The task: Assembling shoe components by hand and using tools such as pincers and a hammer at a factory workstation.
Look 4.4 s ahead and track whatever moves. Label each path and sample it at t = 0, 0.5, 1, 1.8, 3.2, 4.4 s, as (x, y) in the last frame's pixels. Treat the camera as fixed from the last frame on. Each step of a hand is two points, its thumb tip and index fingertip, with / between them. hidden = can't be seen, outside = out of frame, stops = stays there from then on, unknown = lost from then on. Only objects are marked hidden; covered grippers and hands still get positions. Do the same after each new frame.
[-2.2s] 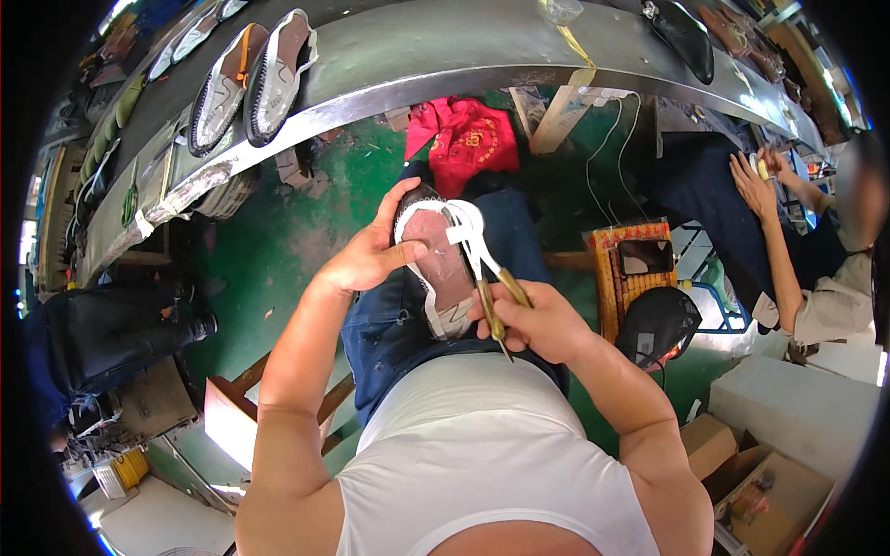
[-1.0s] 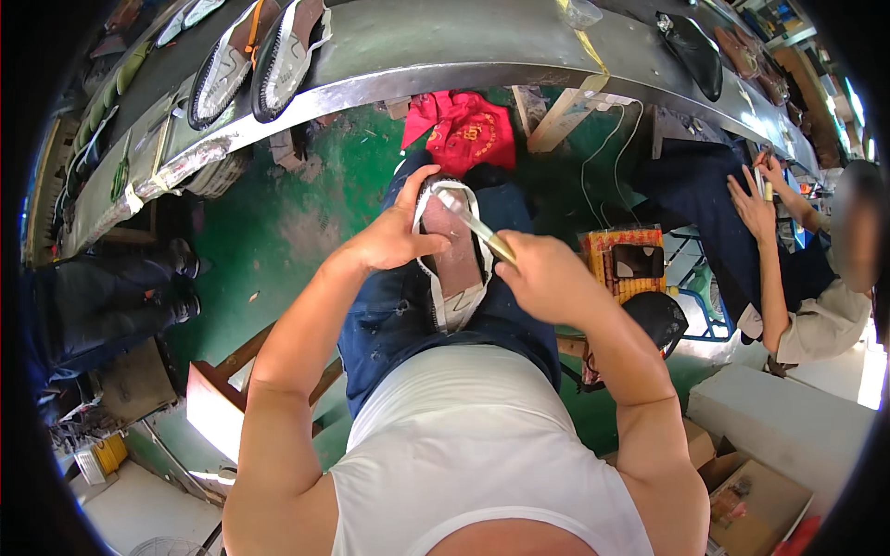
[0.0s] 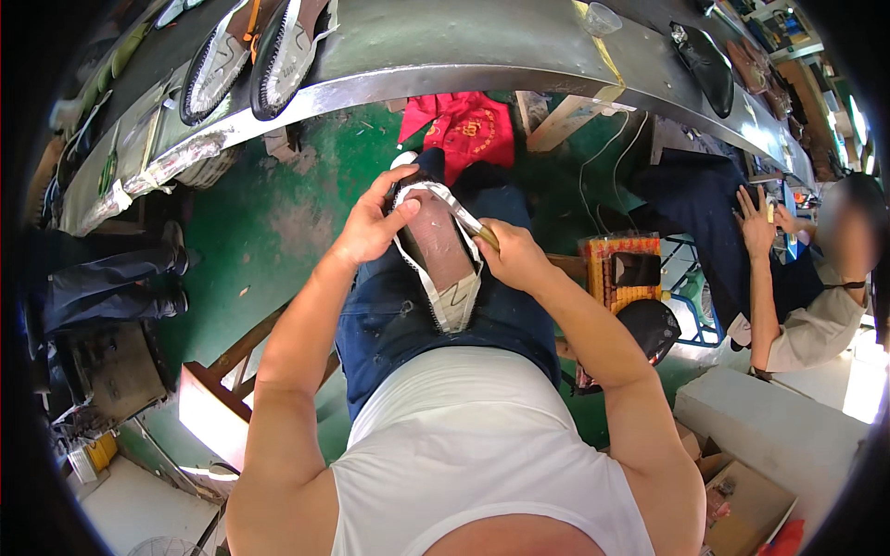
black shoe with red laces: (439, 254) (442, 258) (461, 279) (497, 349) (488, 256) (494, 252)
metal lasting pincers with brass-colored handles: (470, 224) (477, 240) (556, 252) (566, 401) (497, 300) (519, 268)
left hand: (416, 204)/(416, 170) (426, 209)/(426, 176) (447, 285)/(440, 231) (490, 390)/(500, 366) (470, 319)/(448, 251) (469, 267)/(465, 231)
right hand: (475, 243)/(476, 229) (493, 269)/(497, 249) (536, 296)/(538, 274) (522, 369)/(533, 357) (521, 323)/(512, 291) (554, 290)/(542, 257)

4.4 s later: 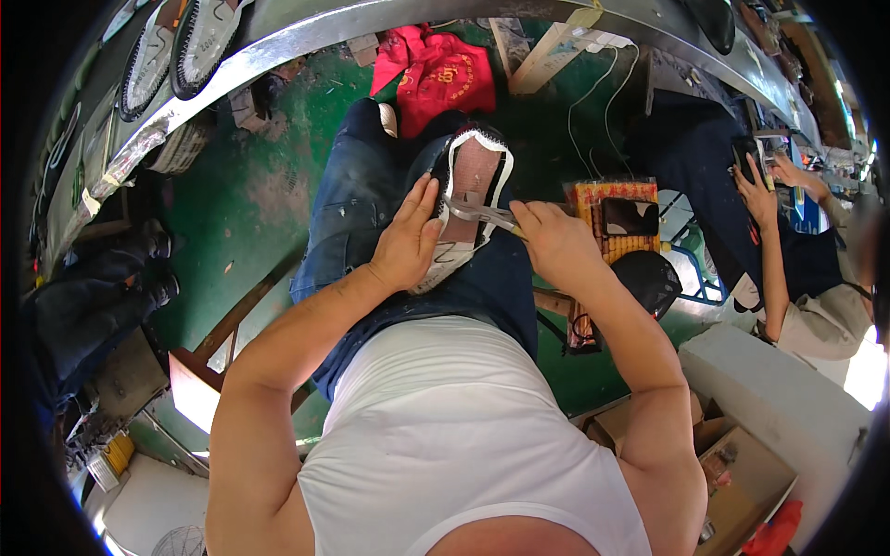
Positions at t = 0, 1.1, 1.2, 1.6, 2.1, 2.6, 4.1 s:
black shoe with red laces: (463, 202) (460, 210) (460, 211) (463, 207) (432, 221) (440, 217) (458, 222)
metal lasting pincers with brass-colored handles: (494, 218) (485, 225) (483, 241) (516, 235) (535, 233) (478, 236) (494, 240)
left hand: (435, 220)/(430, 180) (429, 243)/(406, 206) (431, 251)/(409, 206) (420, 267)/(416, 192) (487, 141)/(446, 83) (416, 193)/(413, 192) (455, 188)/(462, 180)
right hand: (534, 243)/(519, 205) (497, 244)/(505, 242) (491, 261)/(506, 259) (521, 253)/(518, 264) (528, 262)/(522, 256) (493, 277)/(489, 269) (506, 265)/(490, 274)

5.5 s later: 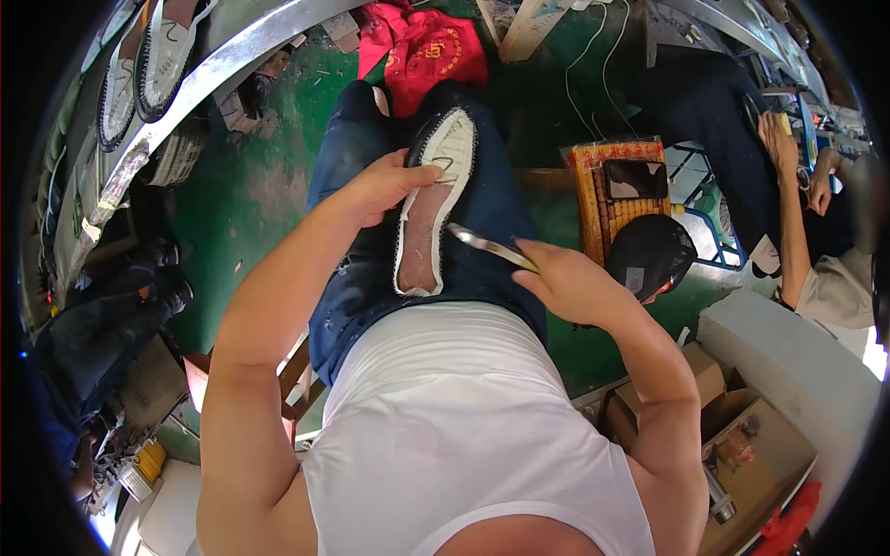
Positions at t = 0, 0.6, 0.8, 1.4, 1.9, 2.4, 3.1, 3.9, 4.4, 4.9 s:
black shoe with red laces: (434, 202) (436, 202) (440, 201) (448, 196) (437, 193) outside outside hidden hidden hidden
metal lasting pincers with brass-colored handles: (495, 249) (460, 254) (474, 261) (484, 265) (470, 194) (491, 194) (496, 168) (485, 249) stops
black shoe with orange laces: (120, 83) (120, 83) (120, 83) (120, 83) (120, 83) (120, 83) (120, 83) (443, 160) (408, 178) (427, 193)
left hand: (439, 173)/(439, 162) (445, 171)/(438, 162) (448, 174)/(438, 159) (437, 213)/(404, 165) (429, 248)/(396, 197) outside outside (321, 216)/(343, 119) (376, 114)/(386, 125) (403, 134)/(391, 142)
right hand: (520, 276)/(522, 249) (490, 273)/(493, 244) (495, 284)/(506, 266) (503, 286)/(515, 275) (481, 216)/(492, 214) (498, 201)/(492, 218) (503, 171)/(497, 190) (546, 69)/(462, 101) (445, 198)/(437, 194) (465, 176)/(462, 206)

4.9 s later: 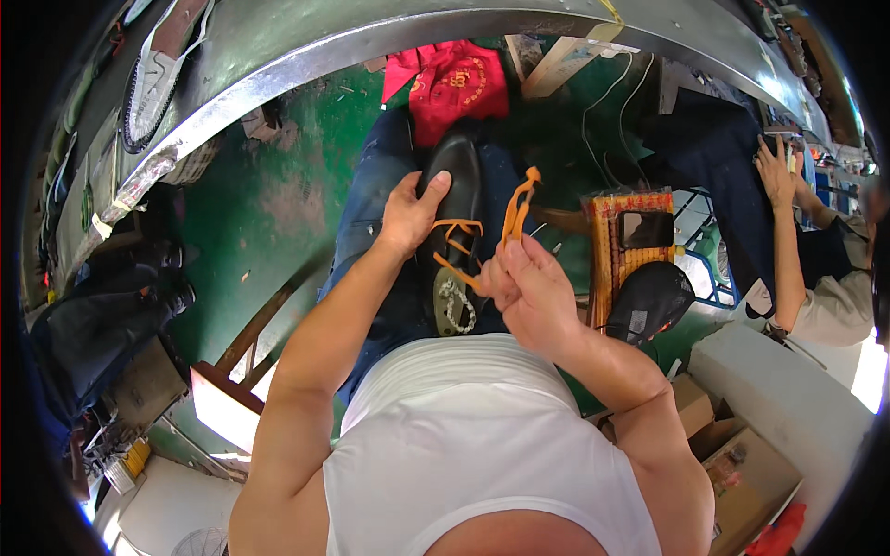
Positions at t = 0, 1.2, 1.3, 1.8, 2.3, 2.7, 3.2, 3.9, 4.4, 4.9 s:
metal lasting pincers with brass-colored handles: (507, 287) (507, 287) (507, 287) (507, 287) (507, 287) (507, 287) (507, 287) (507, 300) (541, 239) (488, 192)
left hand: (441, 174)/(423, 176) (449, 189)/(461, 194) (446, 193)/(456, 195) (411, 206)/(408, 189) (405, 196)/(402, 198) (417, 219)/(430, 221) (444, 200)/(449, 191) (473, 142)/(463, 132) (489, 174)/(476, 158) (452, 230)/(448, 140)
right hand: (512, 233)/(508, 260) (454, 186)/(454, 169) (482, 229)/(473, 204) (483, 165)/(473, 161) (535, 184)/(524, 189) (483, 151)/(482, 146) (462, 204)/(468, 207) (535, 310)/(524, 275) (552, 274)/(544, 260) (476, 255)/(505, 191)

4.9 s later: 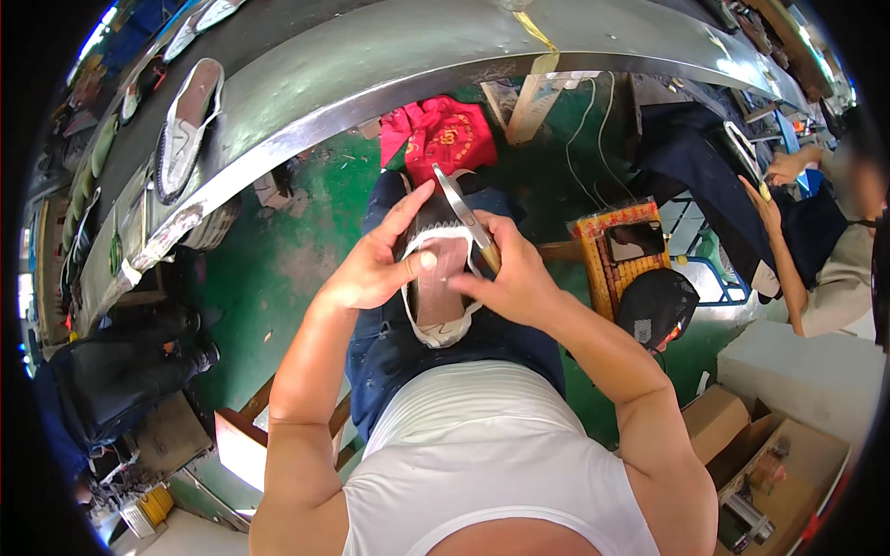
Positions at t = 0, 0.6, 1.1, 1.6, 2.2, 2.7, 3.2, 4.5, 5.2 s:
metal lasting pincers with brass-colored handles: (470, 225) (458, 281) (469, 259) (456, 241) (551, 298) (544, 381) (535, 255) (486, 277) (482, 225)
black shoe with orange laces: (441, 275) (415, 279) (425, 275) (424, 270) (451, 306) (467, 351) (445, 258) (466, 253) (464, 256)
left hand: (434, 254)/(424, 182) (391, 228)/(396, 194) (407, 224)/(407, 191) (402, 215)/(404, 187) (452, 336)/(442, 287) (475, 399)/(477, 382) (426, 253)/(419, 237) (428, 253)/(427, 239) (461, 290)/(454, 243)
right hand: (462, 278)/(480, 219) (459, 314)/(451, 311) (470, 280)/(470, 283) (454, 256)/(459, 243) (516, 337)/(519, 299) (491, 380)/(508, 347) (531, 284)/(521, 267) (503, 304)/(504, 288) (493, 247)/(507, 250)

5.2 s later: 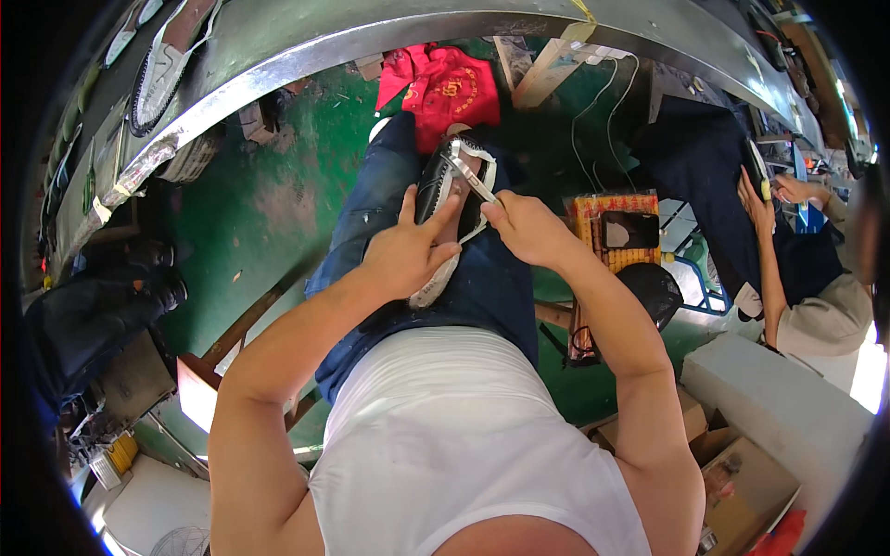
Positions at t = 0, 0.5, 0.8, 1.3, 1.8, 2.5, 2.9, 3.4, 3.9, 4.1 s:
metal lasting pincers with brass-colored handles: (477, 185) (524, 227) (535, 248) (484, 254) (479, 227) (482, 210) (475, 217) (485, 211) (462, 170) (468, 179)
black shoe with orange laces: (452, 215) (447, 197) (436, 210) (437, 214) (450, 216) (448, 211) (443, 210) (446, 209) (450, 212) (452, 214)
left hand: (443, 251)/(443, 199) (403, 263)/(395, 190) (462, 185)/(428, 93) (403, 222)/(402, 222) (417, 210)/(412, 192) (439, 224)/(403, 184) (434, 226)/(410, 180) (439, 220)/(436, 177) (445, 222)/(449, 185) (446, 228)/(433, 188)
right hand: (486, 211)/(499, 216) (523, 243)/(511, 251) (533, 255)/(520, 262) (495, 290)/(493, 282) (499, 252)/(512, 244) (493, 240)/(494, 232) (485, 236)/(493, 230) (496, 228)/(490, 235) (475, 177)/(497, 187) (479, 186)/(500, 198)

